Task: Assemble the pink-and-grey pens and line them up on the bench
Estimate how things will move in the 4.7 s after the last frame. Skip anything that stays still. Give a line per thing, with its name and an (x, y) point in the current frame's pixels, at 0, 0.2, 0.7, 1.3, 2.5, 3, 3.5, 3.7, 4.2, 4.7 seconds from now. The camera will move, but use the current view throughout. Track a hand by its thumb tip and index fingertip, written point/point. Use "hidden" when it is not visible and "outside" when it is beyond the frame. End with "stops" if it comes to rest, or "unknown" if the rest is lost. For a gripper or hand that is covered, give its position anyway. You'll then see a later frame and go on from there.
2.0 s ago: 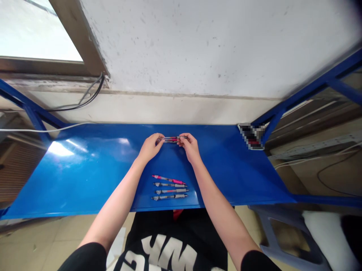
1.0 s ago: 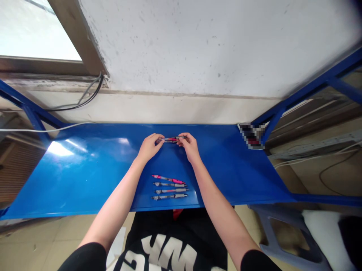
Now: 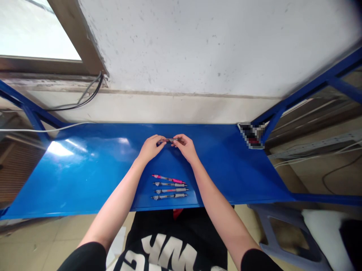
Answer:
left hand: (165, 143)/(167, 141) (165, 143)/(167, 141) (165, 143)/(168, 142) (165, 143)/(168, 142) (165, 142)/(167, 142) (165, 143)/(167, 142) (165, 143)/(167, 142) (165, 143)/(166, 143) (166, 143)/(167, 143) (159, 134)/(157, 131)
right hand: (173, 141)/(174, 138) (173, 141)/(174, 139) (173, 140)/(173, 141) (174, 139)/(175, 142) (176, 140)/(176, 142) (175, 139)/(176, 144) (175, 139)/(176, 145) (175, 138)/(177, 148) (173, 142)/(175, 143) (177, 137)/(178, 140)

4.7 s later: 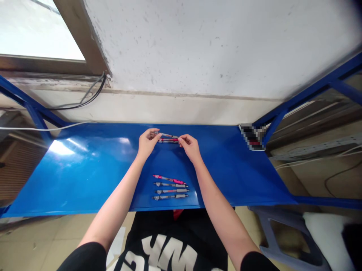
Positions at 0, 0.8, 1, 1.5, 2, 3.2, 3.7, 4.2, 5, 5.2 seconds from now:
grey patterned pen: (166, 135) (164, 136) (164, 136) (165, 137) (165, 137) (165, 136) (165, 136) (168, 136) (170, 143) (171, 144)
left hand: (160, 134)/(159, 131) (156, 132)/(151, 131) (156, 132)/(150, 133) (155, 132)/(151, 133) (157, 132)/(152, 134) (156, 132)/(149, 132) (156, 132)/(150, 133) (160, 135)/(155, 131) (159, 144)/(160, 143) (158, 144)/(159, 143)
right hand: (178, 138)/(179, 140) (171, 143)/(173, 144) (171, 143)/(174, 143) (173, 142)/(174, 141) (175, 141)/(175, 140) (175, 142)/(174, 140) (175, 141)/(175, 140) (179, 140)/(178, 138) (180, 144)/(181, 144) (180, 144)/(181, 145)

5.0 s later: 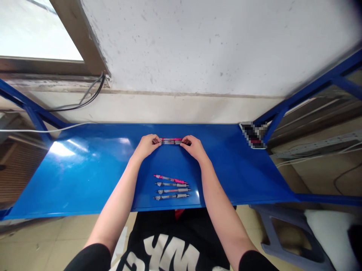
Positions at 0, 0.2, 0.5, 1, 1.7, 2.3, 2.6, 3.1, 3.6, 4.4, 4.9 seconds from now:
pink-and-grey pen: (171, 179) (171, 179) (171, 179) (171, 179) (171, 179) (171, 179) (171, 179) (171, 179) (171, 179) (172, 153) (173, 142)
left hand: (160, 144)/(160, 143) (159, 144)/(159, 143) (159, 144)/(159, 143) (161, 144)/(163, 140) (161, 142)/(163, 139) (160, 139)/(162, 136) (152, 131)/(158, 128) (160, 132)/(163, 129) (149, 130)/(153, 132) (162, 135)/(165, 135) (168, 143)/(169, 141)
right hand: (181, 144)/(182, 144) (181, 144)/(182, 144) (181, 144)/(181, 144) (180, 144)/(181, 143) (180, 143)/(180, 143) (181, 141)/(181, 141) (191, 132)/(184, 130) (194, 130)/(183, 129) (174, 176)/(174, 171) (173, 154)/(174, 157) (182, 138)/(181, 142)

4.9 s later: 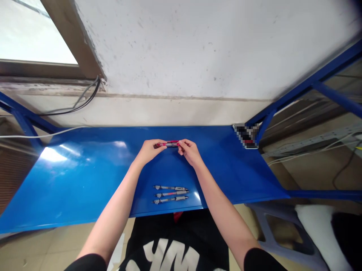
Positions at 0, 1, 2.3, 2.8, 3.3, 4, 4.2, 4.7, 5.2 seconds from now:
pink-and-grey pen: (170, 145) (172, 143) (172, 142) (172, 142) (174, 142) (177, 142) stops
left hand: (166, 146)/(167, 143) (165, 144)/(164, 144) (164, 143)/(162, 145) (164, 144)/(162, 146) (162, 141)/(161, 150) (164, 149)/(168, 144) (162, 150)/(171, 143) (166, 147)/(168, 146) (166, 147)/(169, 145)
right hand: (179, 141)/(179, 145) (175, 145)/(177, 143) (176, 146)/(177, 143) (177, 145)/(177, 144) (179, 144)/(180, 140) (181, 141)/(181, 140) (181, 140)/(181, 140) (183, 139)/(184, 139) (184, 139)/(183, 138)

